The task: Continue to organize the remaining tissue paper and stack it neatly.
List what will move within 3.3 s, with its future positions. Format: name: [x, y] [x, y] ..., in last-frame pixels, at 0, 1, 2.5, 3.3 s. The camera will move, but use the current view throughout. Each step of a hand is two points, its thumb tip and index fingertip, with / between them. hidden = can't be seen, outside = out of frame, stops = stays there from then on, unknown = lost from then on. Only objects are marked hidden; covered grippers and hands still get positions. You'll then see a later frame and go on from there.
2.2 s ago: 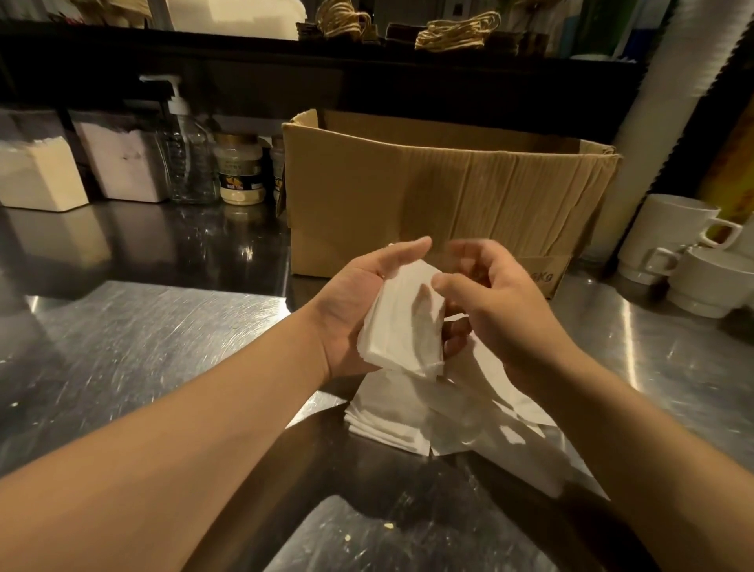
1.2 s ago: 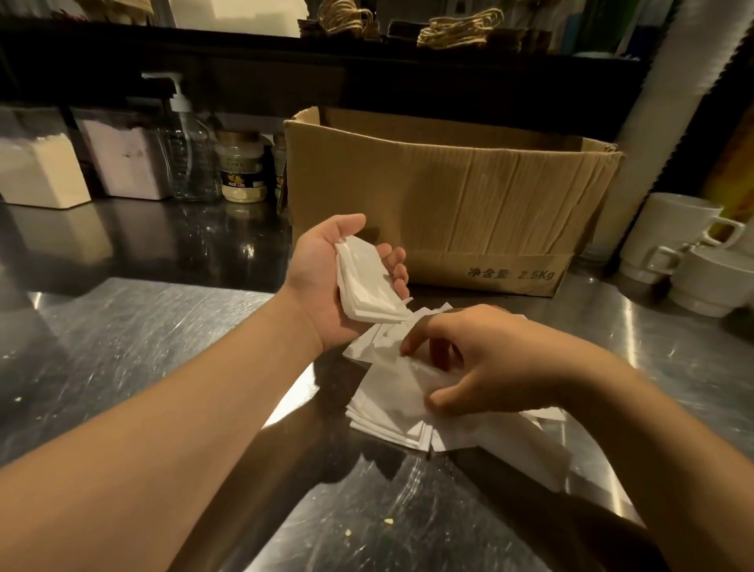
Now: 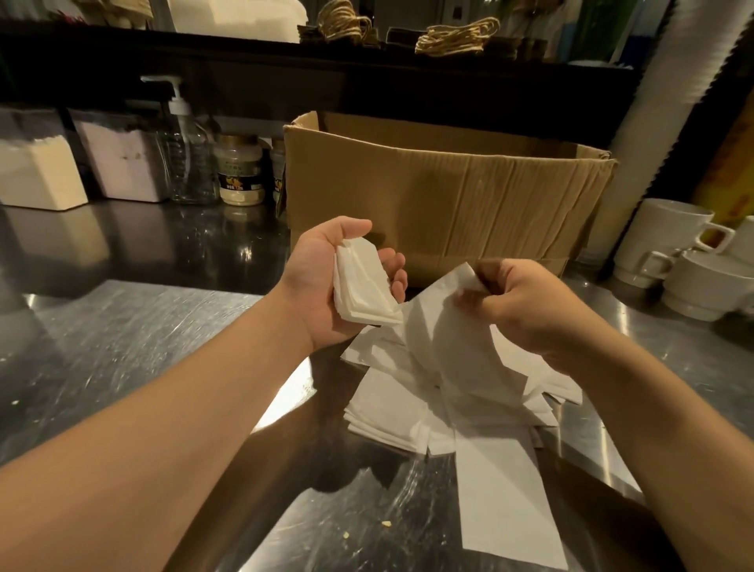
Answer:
stack of folded white tissues: [364, 283] [390, 340] [404, 327] [365, 280]
white tissue sheet: [459, 336] [440, 338] hidden hidden
left hand: [374, 230]/[394, 247] [432, 256]/[469, 291] [433, 279]/[459, 283] [374, 224]/[397, 245]
right hand: [451, 293]/[449, 294] [429, 279]/[437, 247] [386, 384]/[400, 224] [394, 384]/[403, 350]

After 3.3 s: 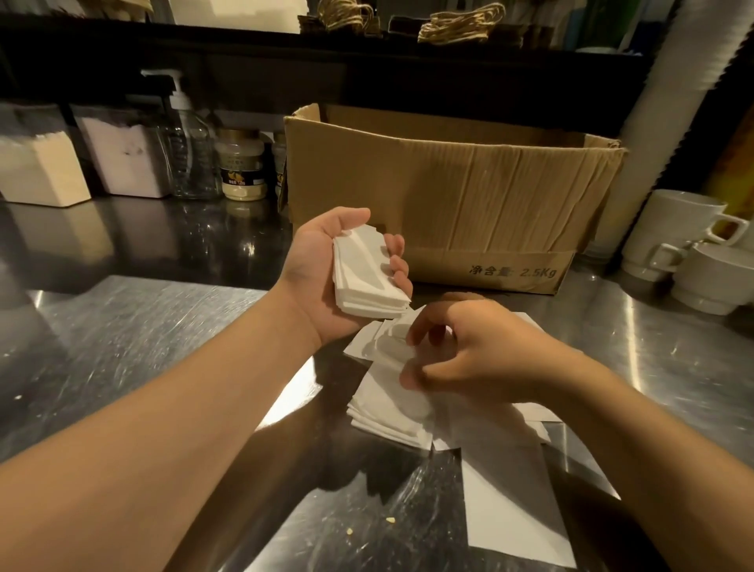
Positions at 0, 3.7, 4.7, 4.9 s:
stack of folded white tissues: [368, 274] [399, 329] [398, 315] [395, 327]
white tissue sheet: [386, 342] [392, 309] [487, 282] [458, 315]
left hand: [377, 216]/[401, 237] [423, 251]/[444, 280] [415, 229]/[447, 278] [420, 234]/[465, 290]
right hand: [398, 379]/[407, 345] [399, 311]/[417, 266] [494, 248]/[470, 236] [458, 282]/[444, 273]

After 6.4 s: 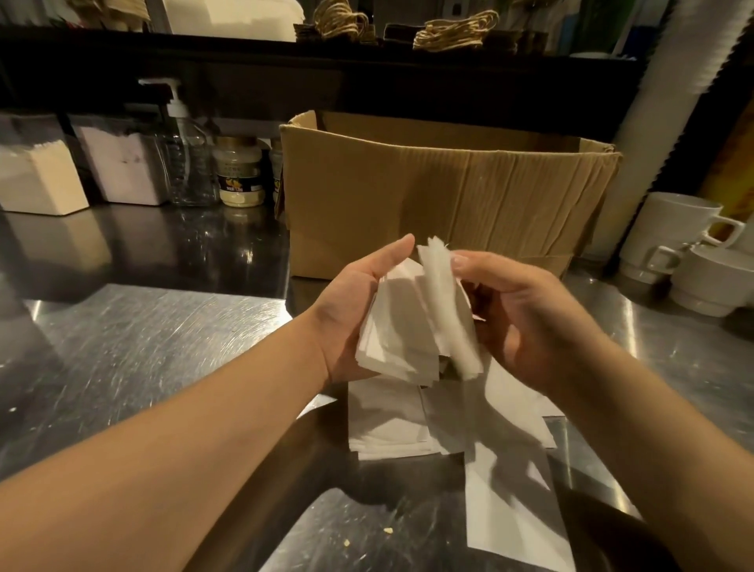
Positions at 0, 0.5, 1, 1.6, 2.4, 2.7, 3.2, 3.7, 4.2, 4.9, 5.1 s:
stack of folded white tissues: [397, 326] [405, 327] [393, 316] [403, 332] [406, 326] [397, 310] [370, 280] [373, 285] [374, 278] [369, 284] [372, 294]
white tissue sheet: [449, 307] [421, 304] [409, 306] [479, 318] hidden hidden hidden hidden hidden hidden hidden
small bunch of white tissues: [390, 418] [390, 418] [390, 418] [390, 418] [390, 418] [390, 418] [390, 418] [402, 419] [408, 406] [410, 377] [413, 343]
left hand: [414, 242]/[453, 280] [434, 248]/[462, 284] [408, 249]/[444, 284] [426, 257]/[463, 294] [434, 284]/[460, 286] [418, 263]/[442, 269] [374, 220]/[405, 238] [381, 225]/[409, 242] [379, 215]/[409, 237] [389, 234]/[412, 246] [405, 257]/[426, 268]
right hand: [447, 262]/[432, 264] [449, 260]/[460, 250] [399, 339]/[394, 286] [454, 286]/[443, 296] [392, 391]/[407, 219] [412, 295]/[435, 213] [373, 389]/[376, 362] [386, 415]/[374, 373] [401, 359]/[380, 340] [446, 321]/[427, 311] [462, 289]/[445, 275]

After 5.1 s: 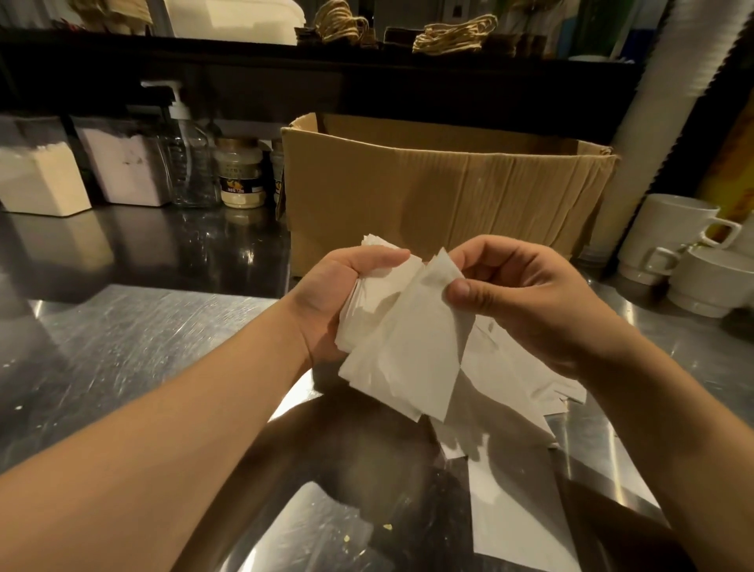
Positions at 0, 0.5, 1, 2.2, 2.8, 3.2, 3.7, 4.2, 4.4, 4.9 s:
stack of folded white tissues: [372, 295] [395, 329] [390, 327] [402, 345] [398, 291] [337, 320] [344, 329] [346, 340] [347, 338] [352, 342]
small bunch of white tissues: [411, 342] [410, 318] [431, 305] [408, 340] hidden hidden hidden hidden hidden hidden
left hand: [404, 258]/[425, 269] [417, 248]/[456, 290] [412, 250]/[446, 276] [436, 307]/[461, 302] [392, 330]/[386, 287] [342, 354]/[333, 291] [334, 371]/[341, 304] [346, 362]/[352, 322] [346, 361]/[349, 326] [348, 355]/[347, 312]
right hand: [460, 290]/[444, 276] [455, 270]/[450, 257] [476, 259]/[461, 251] [421, 308]/[423, 262] [407, 288]/[417, 266] [350, 328]/[352, 299] [335, 351]/[391, 278] [349, 301]/[345, 299] [356, 291]/[354, 298] [367, 279]/[362, 283]

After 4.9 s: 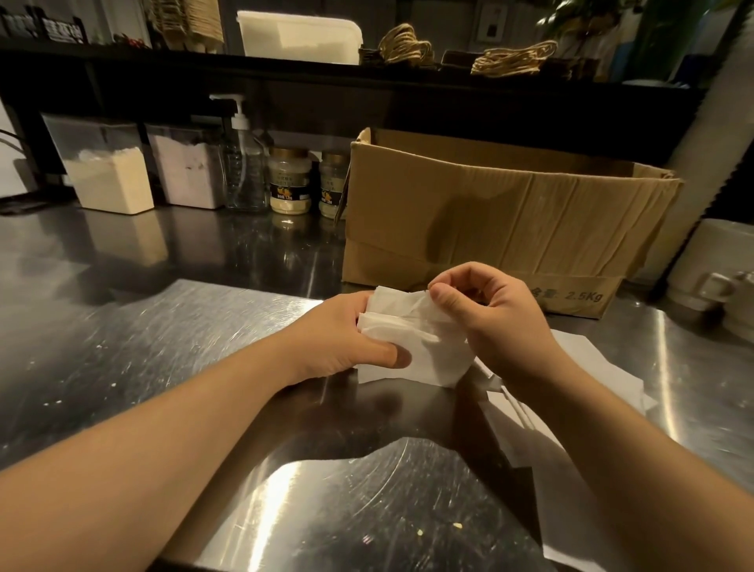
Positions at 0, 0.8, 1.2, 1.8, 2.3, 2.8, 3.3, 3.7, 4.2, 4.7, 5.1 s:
stack of folded white tissues: [411, 347] [413, 346] [412, 346] [406, 345] [397, 339] [389, 333] [384, 324] [385, 319] [386, 328] [403, 337] [403, 341]
white tissue sheet: [412, 304] [414, 298] [435, 276] [474, 283] [513, 293] [472, 347] [477, 311] [369, 381] [393, 342] hidden hidden
left hand: [408, 359]/[407, 318] [408, 353]/[416, 300] [406, 350]/[413, 296] [396, 346]/[413, 307] [385, 347]/[401, 296] [381, 342]/[395, 292] [377, 330]/[385, 270] [383, 322]/[399, 300] [384, 277]/[395, 278] [394, 356]/[405, 271] [393, 361]/[407, 277]
right hand: [432, 287]/[427, 290] [446, 318]/[424, 277] [451, 276]/[443, 278] [503, 256]/[487, 254] [553, 253]/[556, 261] [495, 302]/[478, 280] [481, 284]/[480, 291] [419, 344]/[414, 336] [424, 310]/[426, 326] [403, 373]/[423, 260] [398, 370]/[407, 269]

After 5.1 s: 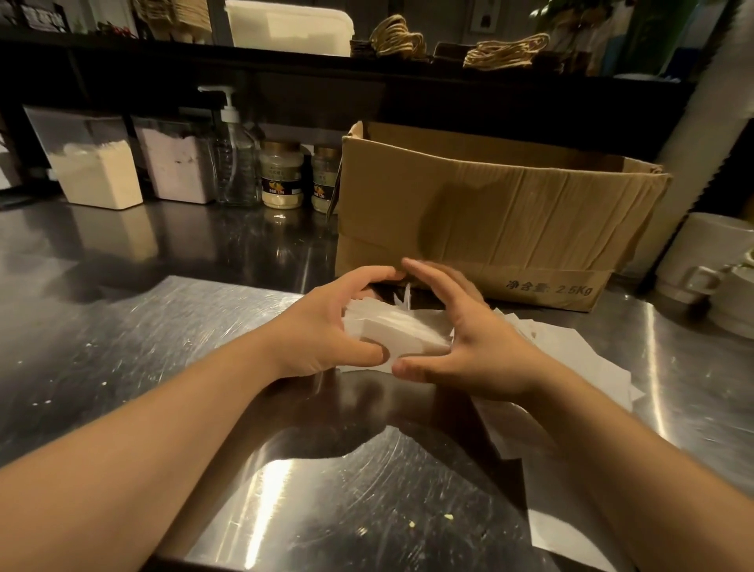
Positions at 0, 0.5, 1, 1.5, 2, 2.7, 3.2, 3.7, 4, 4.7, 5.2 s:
stack of folded white tissues: [396, 336] [393, 335] [397, 335] [413, 302] [394, 329] [393, 330] [394, 324] [393, 328] [393, 330] [397, 323] [376, 207]
left hand: [386, 356]/[399, 272] [386, 364]/[391, 282] [391, 365]/[394, 317] [397, 353]/[397, 305] [390, 350]/[389, 315] [393, 338]/[392, 310] [394, 349]/[393, 310] [393, 342]/[394, 312] [397, 346]/[394, 300] [390, 326]/[389, 306] [377, 245]/[380, 215]
right hand: [391, 365]/[399, 265] [409, 348]/[414, 313] [402, 347]/[398, 307] [405, 319]/[418, 281] [408, 347]/[420, 302] [404, 337]/[412, 310] [404, 342]/[420, 311] [395, 343]/[412, 286] [408, 346]/[403, 317] [410, 331]/[409, 310] [363, 181]/[368, 166]

